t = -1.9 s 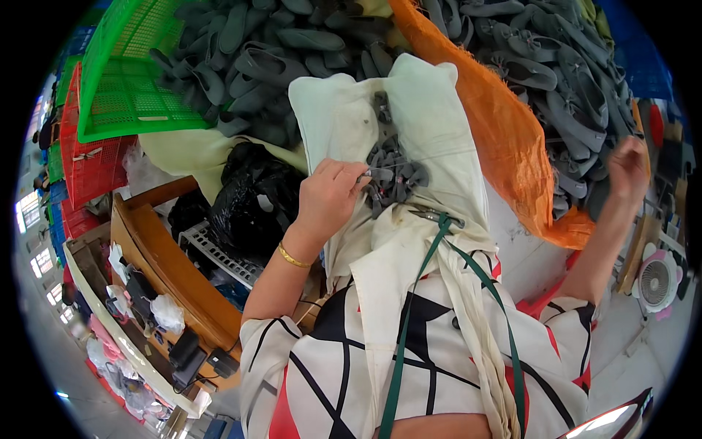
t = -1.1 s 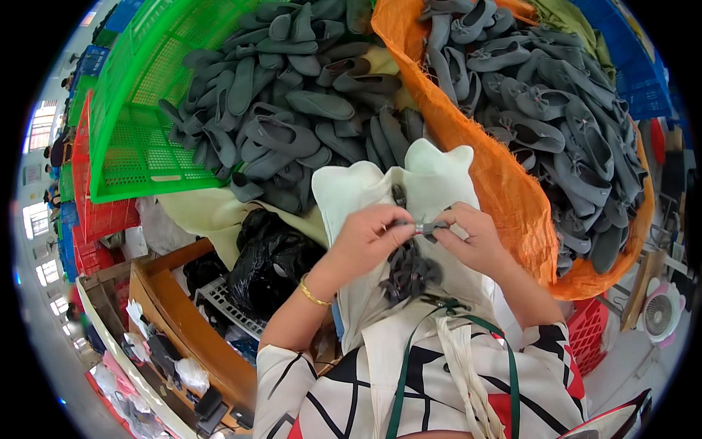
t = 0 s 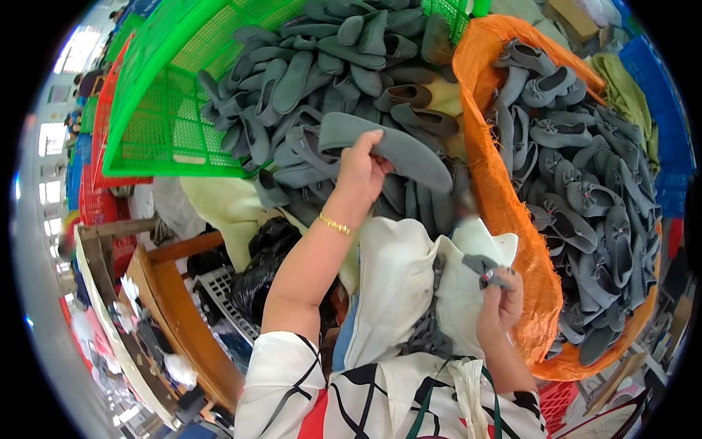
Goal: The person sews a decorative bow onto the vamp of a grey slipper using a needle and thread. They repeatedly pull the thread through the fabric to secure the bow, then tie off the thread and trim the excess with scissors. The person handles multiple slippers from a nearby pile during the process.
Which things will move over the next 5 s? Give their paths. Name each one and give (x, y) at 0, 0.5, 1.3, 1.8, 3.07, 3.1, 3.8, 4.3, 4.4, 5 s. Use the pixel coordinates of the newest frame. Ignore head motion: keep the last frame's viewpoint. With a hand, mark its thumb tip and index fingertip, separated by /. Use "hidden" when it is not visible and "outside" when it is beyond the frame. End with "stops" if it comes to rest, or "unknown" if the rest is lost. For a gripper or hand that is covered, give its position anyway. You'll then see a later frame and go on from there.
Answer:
grey slipper: (386, 147) (377, 333) (388, 331) (389, 330) (386, 333) (386, 332) (391, 333) (433, 330) (437, 338) (428, 333)
grey fabric bow: (486, 273) (449, 292) (394, 341) (395, 339) (382, 335) (382, 335) (396, 341) (435, 327) (438, 335) (417, 340)
sewing needle with thread: hidden hidden (407, 333) (405, 331) (403, 328) (403, 327) hidden hidden hidden (466, 345)
left hand: (376, 133)/(382, 133) (413, 339)/(422, 333) (391, 328)/(390, 316) (392, 328)/(390, 316) (399, 332)/(403, 319) (400, 332)/(404, 320) (399, 331)/(407, 324) (442, 339)/(424, 328) (447, 344)/(434, 332) (419, 352)/(414, 344)
right hand: (488, 284)/(494, 274) (468, 305)/(467, 296) (422, 343)/(419, 338) (419, 344)/(416, 335) (410, 333)/(415, 328) (410, 333)/(415, 327) (431, 331)/(429, 324) (653, 323)/(654, 320) (619, 312)/(621, 306) (465, 351)/(468, 348)

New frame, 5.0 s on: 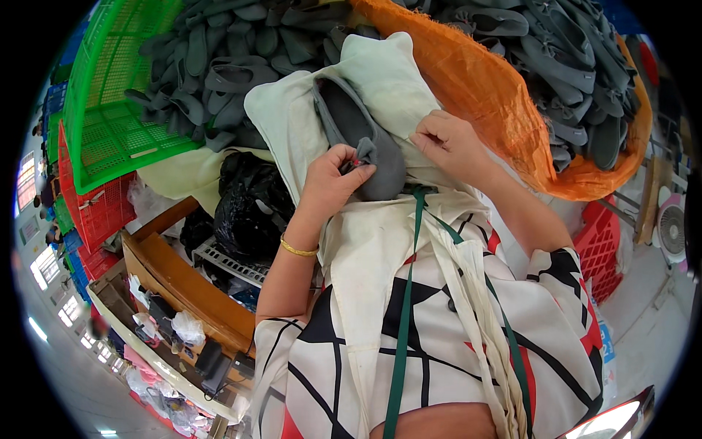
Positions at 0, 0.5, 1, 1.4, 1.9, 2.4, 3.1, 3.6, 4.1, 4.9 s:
grey fabric bow: (360, 156) (355, 155) (355, 155) (356, 156) (372, 156) (377, 158) (378, 158) (377, 159) (379, 157) (378, 153)
sewing needle with thread: (415, 134) (372, 157) (367, 160) (367, 160) (380, 165) (384, 166) (387, 168) (383, 166) hidden hidden
left hand: (369, 169)/(361, 164) (349, 159)/(359, 155) (348, 158)/(359, 157) (348, 157)/(357, 155) (364, 165)/(365, 159) (367, 165)/(368, 160) (369, 165)/(371, 161) (369, 167)/(370, 163) (374, 167)/(375, 164) (378, 167)/(378, 164)
right hand: (417, 141)/(421, 139) (393, 165)/(387, 161) (390, 167)/(379, 163) (392, 168)/(379, 162) (393, 169)/(388, 169) (395, 171)/(399, 174) (402, 173)/(386, 173) (392, 168)/(397, 172) (384, 168)/(392, 167) (375, 160)/(374, 146)

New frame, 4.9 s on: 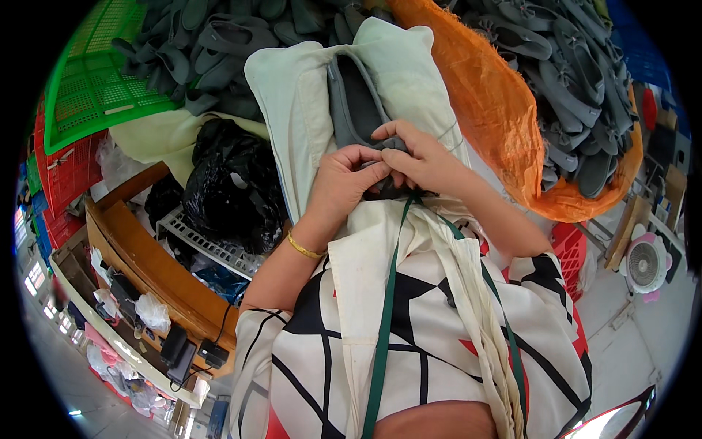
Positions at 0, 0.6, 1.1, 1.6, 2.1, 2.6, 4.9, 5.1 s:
grey fabric bow: (389, 146) (392, 163) (394, 178) (390, 170) (390, 172) (390, 172) (382, 168) (376, 167)
left hand: (387, 162)/(386, 157) (385, 171)/(383, 159) (386, 185)/(384, 176) (385, 177)/(385, 165) (380, 184)/(382, 175) (381, 185)/(383, 177) (382, 175)/(380, 163) (377, 174)/(369, 158)
right hand: (387, 154)/(385, 138) (382, 167)/(385, 161) unknown

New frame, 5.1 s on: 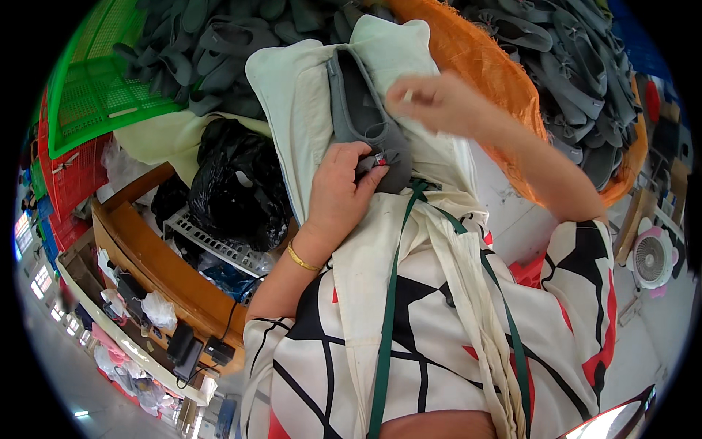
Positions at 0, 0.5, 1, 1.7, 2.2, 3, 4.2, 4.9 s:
grey fabric bow: (378, 160) (382, 161) (383, 161) (382, 159) (387, 168) (389, 175) (385, 166) (386, 161)
sewing needle with thread: hidden (391, 160) (391, 161) (387, 154) hidden hidden hidden (370, 89)
left hand: (380, 167)/(372, 151) (377, 168)/(369, 161) (376, 167)/(370, 160) (375, 176)/(374, 164) (377, 177)/(381, 161) (375, 179)/(384, 162) (376, 177)/(377, 163) (377, 169)/(378, 158)
right hand: (398, 110)/(395, 110) (416, 168)/(410, 164) (417, 170)/(418, 169) (399, 161)/(402, 157) (387, 151)/(407, 146) (377, 152)/(385, 147) (508, 15)/(502, 8) (376, 104)/(391, 106)

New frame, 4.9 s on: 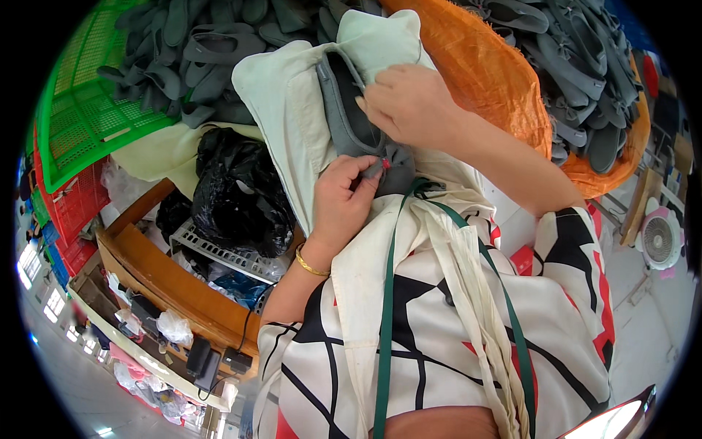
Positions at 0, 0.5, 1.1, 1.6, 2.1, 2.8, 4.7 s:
grey slipper: (354, 119) (363, 118) (272, 126) (313, 144) (307, 142) (310, 140) (319, 144)
grey fabric bow: (385, 164) (380, 150) (232, 158) (278, 124) (290, 127) (292, 122) (280, 124)
sewing needle with thread: (361, 91) (376, 86) (375, 76) (374, 67) (280, 93) hidden (297, 120)
left hand: (376, 172)/(376, 161) (375, 182)/(361, 175) (209, 136)/(212, 114) (268, 120)/(256, 125) (295, 140)/(279, 135) (279, 126)/(284, 132) (274, 116)/(276, 122)
right hand: (369, 106)/(385, 107) (381, 95)/(388, 92) (507, 58)/(513, 56) (379, 80)/(375, 66) (306, 127)/(293, 114) (340, 118)/(351, 107) (321, 127)/(316, 121)

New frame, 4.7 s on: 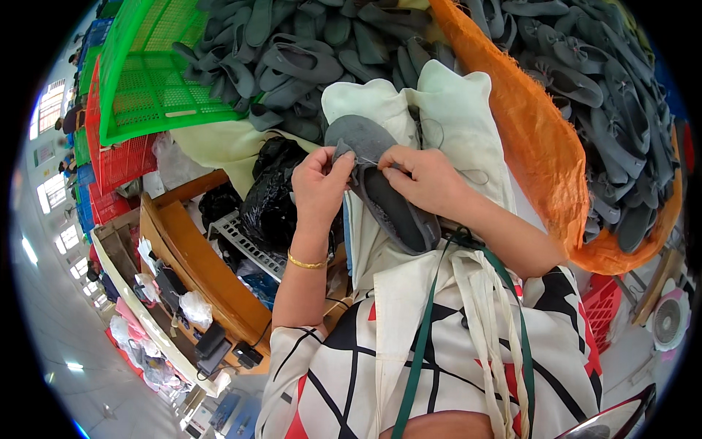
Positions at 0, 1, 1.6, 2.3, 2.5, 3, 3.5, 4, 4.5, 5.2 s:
grey slipper: (384, 187) (382, 185) (384, 184) (390, 183) (389, 183) (389, 183) (392, 187) (375, 190) (411, 235) (412, 226)
grey fabric bow: (353, 160) (353, 160) (353, 159) (360, 156) (357, 159) (353, 145) (354, 158) (376, 140) (427, 187) (419, 185)
sewing needle with thread: (370, 161) (369, 160) (368, 156) hidden hidden hidden (365, 78) (381, 180) (496, 189) (450, 178)
left hand: (349, 152)/(349, 157) (351, 151)/(352, 159) (347, 149)/(350, 157) (358, 151)/(359, 155) (356, 152)/(355, 159) (361, 161)/(360, 146) (370, 166)/(352, 143) (367, 149)/(370, 129) (422, 188)/(418, 181) (422, 192)/(418, 198)
right hand: (390, 173)/(385, 166) (384, 166)/(382, 161) (379, 158)/(382, 150) (372, 106)/(373, 118) (550, 74)/(546, 76) (466, 123)/(447, 108) (382, 82)/(368, 103) (411, 167)/(408, 200) (478, 208)/(489, 204) (489, 219)/(487, 216)

